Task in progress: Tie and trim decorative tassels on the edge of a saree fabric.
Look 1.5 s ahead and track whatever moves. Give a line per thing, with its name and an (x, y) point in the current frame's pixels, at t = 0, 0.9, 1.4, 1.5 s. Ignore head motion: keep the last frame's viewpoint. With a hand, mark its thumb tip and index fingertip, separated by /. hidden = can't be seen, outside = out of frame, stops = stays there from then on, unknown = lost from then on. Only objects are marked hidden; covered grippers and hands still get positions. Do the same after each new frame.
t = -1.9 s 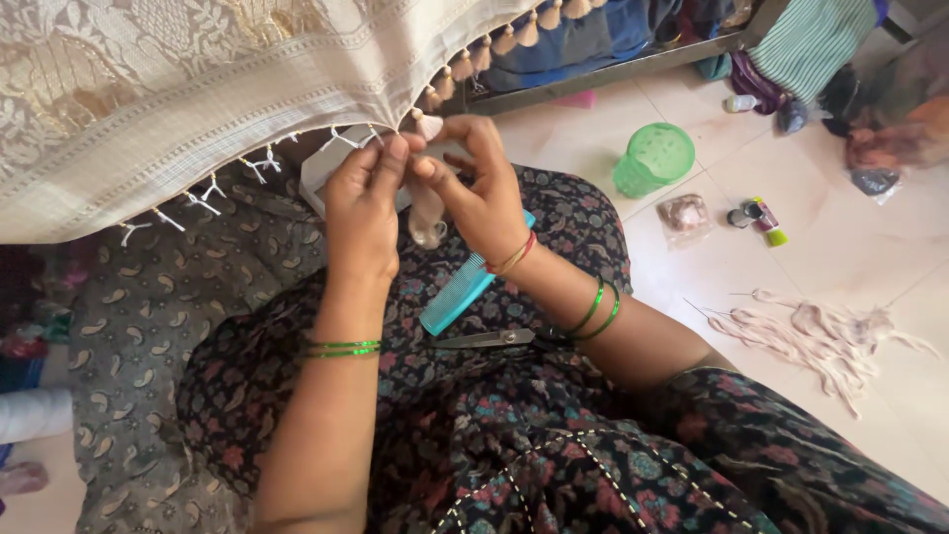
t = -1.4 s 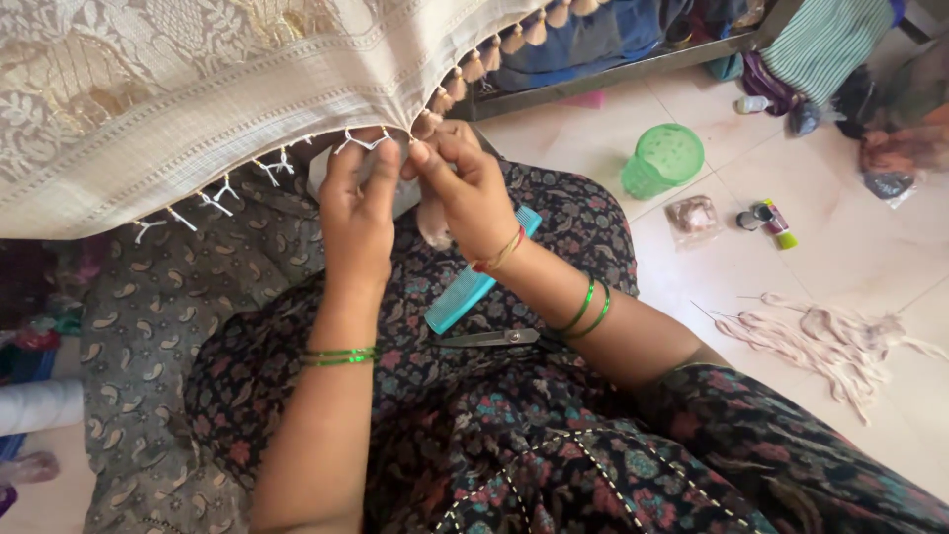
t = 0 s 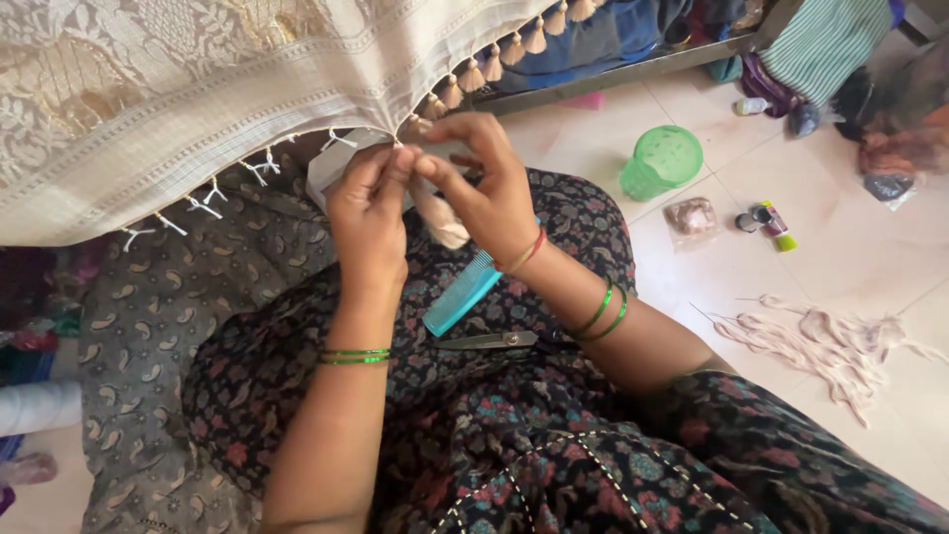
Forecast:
beige tassel thread bundle: (436, 212) (443, 234) (440, 190) (427, 204)
left hand: (407, 155)/(413, 149) (416, 155)/(430, 148) (399, 149)/(399, 141) (382, 149)/(387, 144)
right hand: (421, 161)/(431, 134) (428, 165)/(415, 182) (445, 183)/(442, 189) (465, 166)/(458, 169)

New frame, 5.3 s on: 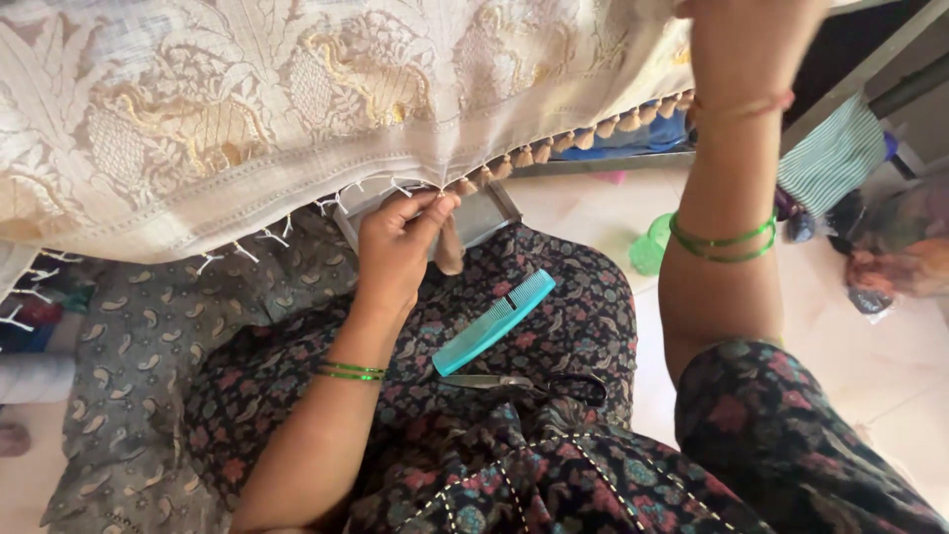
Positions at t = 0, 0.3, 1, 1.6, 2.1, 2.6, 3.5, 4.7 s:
beige tassel thread bundle: (449, 245) (443, 245) (465, 252) (454, 248) (462, 229) (451, 255) (451, 251) (444, 251)
thin gold thread: hidden hidden (467, 218) (458, 264) (451, 304) (530, 221) (512, 247) (558, 245)
left hand: (447, 202)/(452, 198) (447, 205)/(453, 203) (448, 196)/(461, 193) (449, 196)/(462, 198) (456, 204)/(470, 207) (439, 197)/(452, 198) (442, 197)/(455, 196) (429, 192)/(445, 193)

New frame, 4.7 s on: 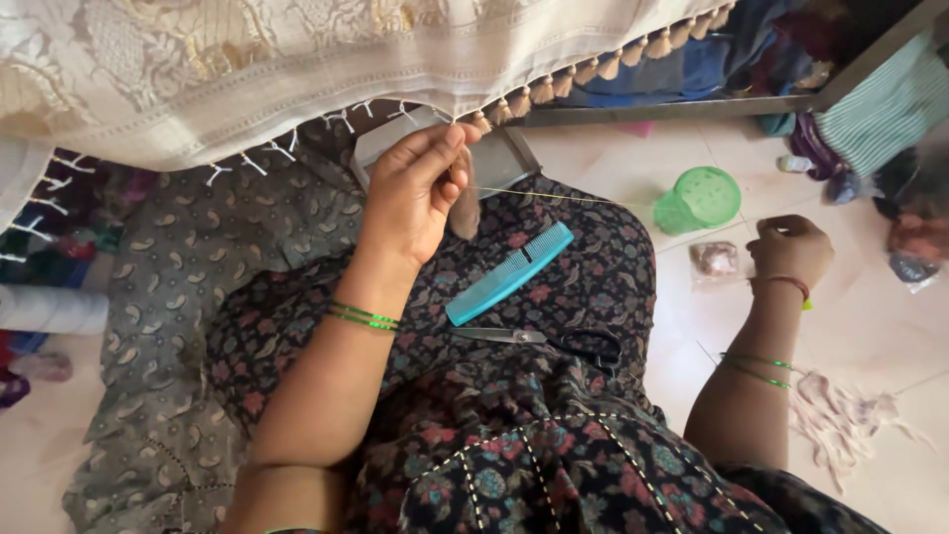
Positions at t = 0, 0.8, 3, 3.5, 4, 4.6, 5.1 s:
beige tassel thread bundle: (466, 200) (474, 201) (494, 185) (489, 188) (494, 197) (475, 194) (488, 198)
thin gold thread: (586, 200) (519, 162) hidden hidden hidden (534, 118) hidden
left hand: (452, 134)/(469, 136) (462, 137)/(482, 143) (494, 144)/(500, 145) (495, 145)/(500, 143) (498, 136)/(510, 136) (452, 115)/(466, 112) (467, 120)/(479, 121)
right hand: (762, 221)/(762, 225) (592, 156)/(588, 142) outside outside (521, 186)/(506, 164) (721, 127)/(701, 140) (556, 168)/(545, 135)

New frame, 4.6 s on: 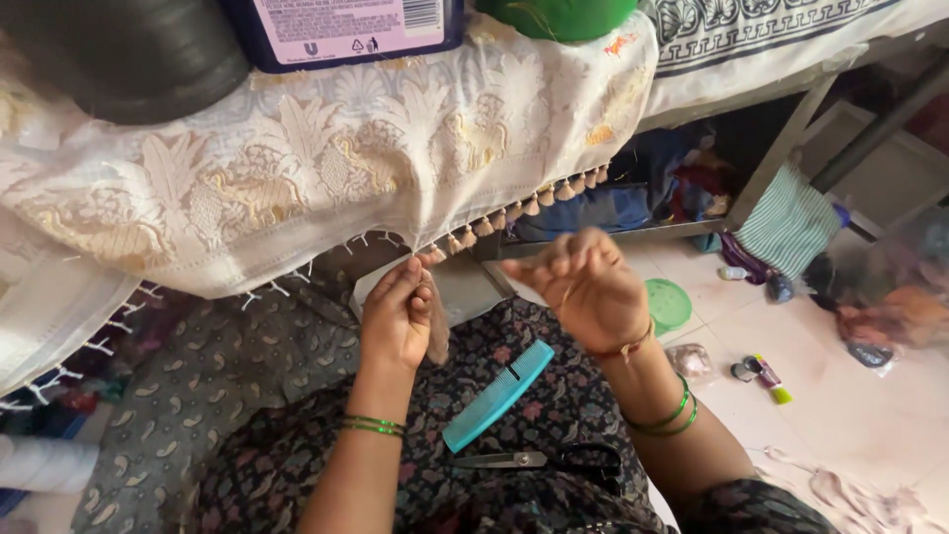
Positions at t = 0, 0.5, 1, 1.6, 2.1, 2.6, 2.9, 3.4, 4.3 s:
thin gold thread: (472, 263) hidden hidden (451, 309) (464, 330) (474, 320) hidden hidden hidden
left hand: (413, 264)/(424, 261) (424, 268)/(434, 267) (429, 281)/(441, 269) (421, 269)/(434, 268) (413, 265)/(426, 263) (419, 256)/(437, 256) (416, 270)/(435, 270) (424, 280)/(432, 284) (430, 289)/(436, 281)
right hand: (589, 261)/(578, 271) (490, 297)/(478, 275) (467, 332)/(421, 298) (487, 343)/(457, 304) (513, 346)/(485, 330) (515, 343)/(501, 319) (511, 351)/(500, 327) (495, 326)/(473, 302) (440, 285)/(434, 280)

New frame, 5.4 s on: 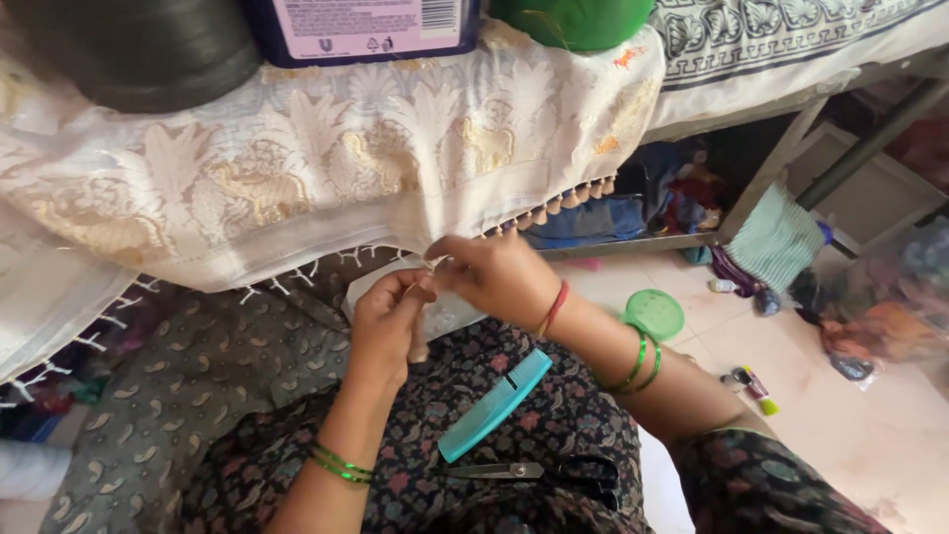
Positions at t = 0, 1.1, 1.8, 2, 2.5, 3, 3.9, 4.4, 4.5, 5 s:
beige tassel thread bundle: (420, 331) (425, 338) (436, 330) (443, 326) (419, 335) (431, 331) (456, 318) (432, 342) (442, 336) (449, 314)
thin gold thread: hidden hidden hidden hidden (453, 293) hidden hidden (461, 260) hidden hidden
left hand: (424, 282)/(429, 284) (426, 286)/(421, 276) (435, 285)/(443, 285) (434, 289)/(439, 283) (431, 284)/(434, 279) (425, 282)/(422, 275) (451, 286)/(446, 279) (444, 292)/(442, 284) (446, 294)/(443, 285) (460, 298)/(448, 300)
right hand: (435, 276)/(431, 257) (431, 268)/(420, 264) (452, 290)/(444, 272) (469, 286)/(465, 276) (480, 321)/(471, 316) (409, 259)/(407, 254) (462, 276)/(461, 277) (480, 271)/(482, 257) (475, 270)/(477, 258) (462, 282)/(460, 285)

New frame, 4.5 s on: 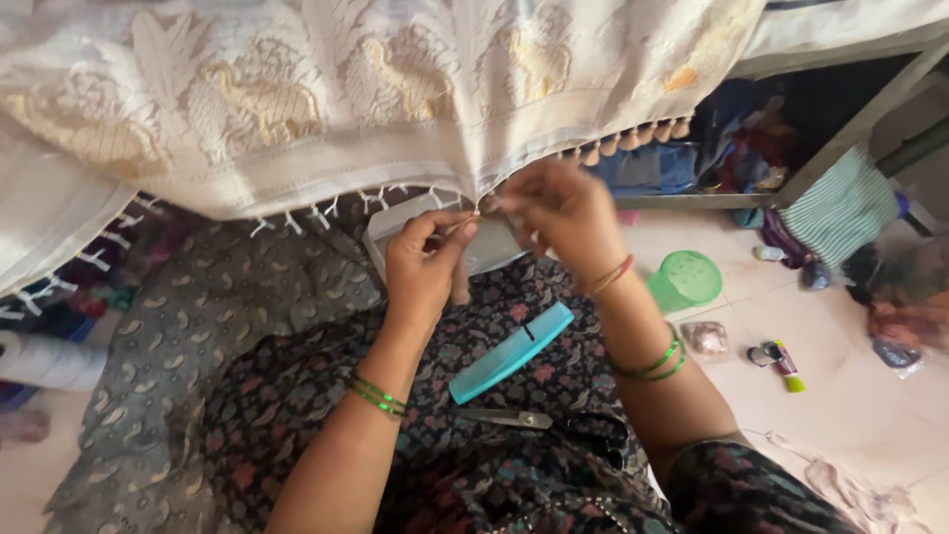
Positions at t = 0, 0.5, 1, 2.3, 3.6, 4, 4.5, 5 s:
cream embroidered saree: (326, 104) (326, 104) (326, 104) (266, 113) (324, 141) stops
beige tassel thread bundle: (461, 273) (472, 250) (482, 258) (480, 258) (469, 231) (464, 261) (470, 249) (474, 244)
left hand: (470, 228)/(468, 218) (485, 234)/(471, 235) (296, 181)/(323, 182) (39, 18)/outside (468, 229)/(460, 226) (478, 235)/(472, 228) (468, 226)/(465, 224) (464, 218)/(458, 219)
right hand: (505, 204)/(509, 191) (489, 216)/(486, 220) (497, 224)/(495, 228) (495, 216)/(491, 218) (480, 220)/(480, 216) (490, 236)/(490, 226) (489, 218)/(475, 194) (482, 216)/(473, 203)

